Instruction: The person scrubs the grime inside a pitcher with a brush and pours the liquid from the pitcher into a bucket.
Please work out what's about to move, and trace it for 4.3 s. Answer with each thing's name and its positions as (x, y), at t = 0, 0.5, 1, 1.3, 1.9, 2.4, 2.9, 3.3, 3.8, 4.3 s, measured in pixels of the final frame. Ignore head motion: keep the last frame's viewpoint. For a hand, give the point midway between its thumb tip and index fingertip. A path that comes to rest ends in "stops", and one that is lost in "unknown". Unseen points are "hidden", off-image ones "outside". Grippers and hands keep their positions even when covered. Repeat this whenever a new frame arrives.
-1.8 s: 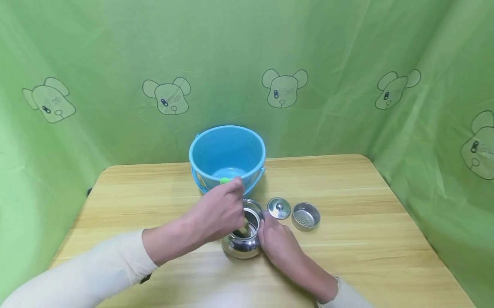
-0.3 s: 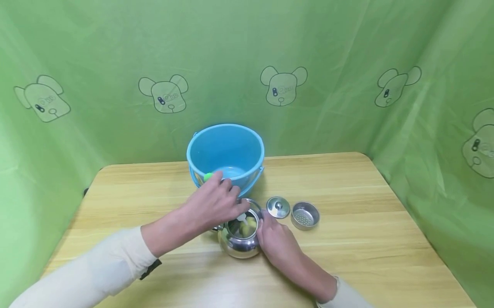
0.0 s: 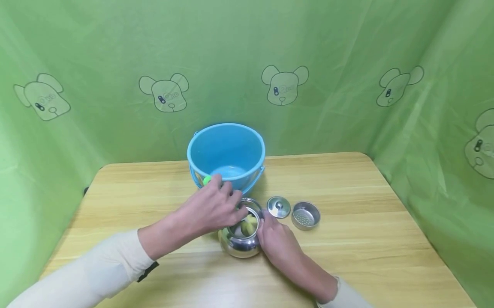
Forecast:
green-handled yellow sponge brush: (229, 205) (228, 203) (226, 209) (224, 212) (219, 210) (219, 208) (217, 205) (215, 203) (212, 202) (207, 201)
left hand: (245, 203) (238, 198) (232, 205) (230, 208) (228, 205) (225, 203) (227, 200) (226, 197) (221, 198) (215, 195)

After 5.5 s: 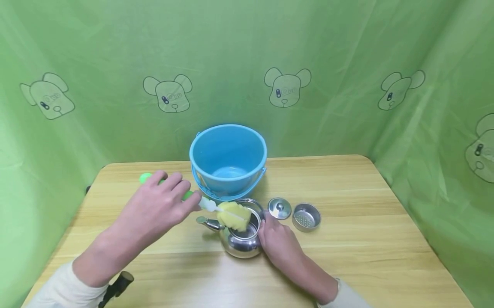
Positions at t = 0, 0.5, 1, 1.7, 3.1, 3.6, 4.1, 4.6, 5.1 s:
green-handled yellow sponge brush: (195, 199) (188, 198) (182, 193) (171, 192) (143, 192) (143, 196) (142, 199) (142, 202) (144, 206)
left hand: (206, 200) (201, 198) (196, 193) (183, 193) (156, 191) (153, 196) (153, 197) (158, 200) (156, 206)

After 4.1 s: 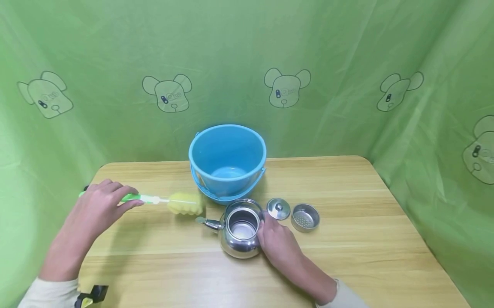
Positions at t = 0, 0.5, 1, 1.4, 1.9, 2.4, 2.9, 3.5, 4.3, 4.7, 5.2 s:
green-handled yellow sponge brush: (141, 198) (141, 202) (143, 206) (144, 212) (145, 216) (146, 218) stops
left hand: (152, 197) (156, 200) (155, 206) (155, 212) (155, 217) (156, 220) (156, 219) (162, 216) (185, 211) (193, 210) (205, 213)

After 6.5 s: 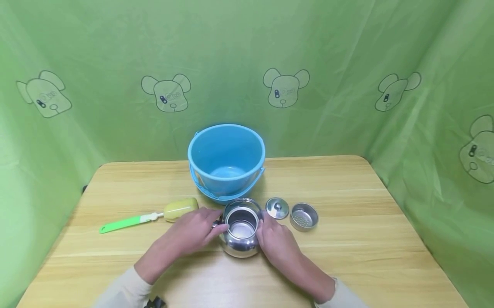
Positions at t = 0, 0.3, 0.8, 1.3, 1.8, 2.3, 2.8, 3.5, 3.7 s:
stainless steel teapot (pitcher): (242, 231) (241, 231) (242, 231) (242, 231) (243, 233) (241, 234) (240, 225) (239, 177) (238, 163)
left hand: (238, 216) (239, 214) (237, 216) (235, 221) (232, 225) (238, 215) (234, 204) (232, 151) (231, 138)
right hand: (273, 216) (273, 215) (273, 217) (266, 218) (270, 224) (267, 218) (270, 205) (269, 160) (267, 145)

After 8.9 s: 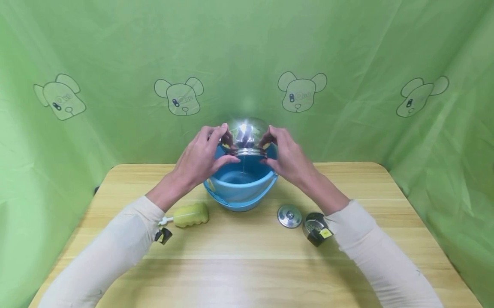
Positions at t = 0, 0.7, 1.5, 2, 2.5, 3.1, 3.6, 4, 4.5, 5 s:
stainless steel teapot (pitcher): (247, 137) (248, 135) (249, 131) (249, 127) (249, 121) (249, 113) (248, 120) (247, 127) (245, 130) (246, 135)
left hand: (245, 143) (246, 143) (248, 142) (248, 140) (247, 136) (245, 132) (245, 138) (243, 137) stops
right hand: (276, 147) (278, 142) (283, 141) (283, 138) (284, 130) (286, 122) (285, 129) (281, 132) stops

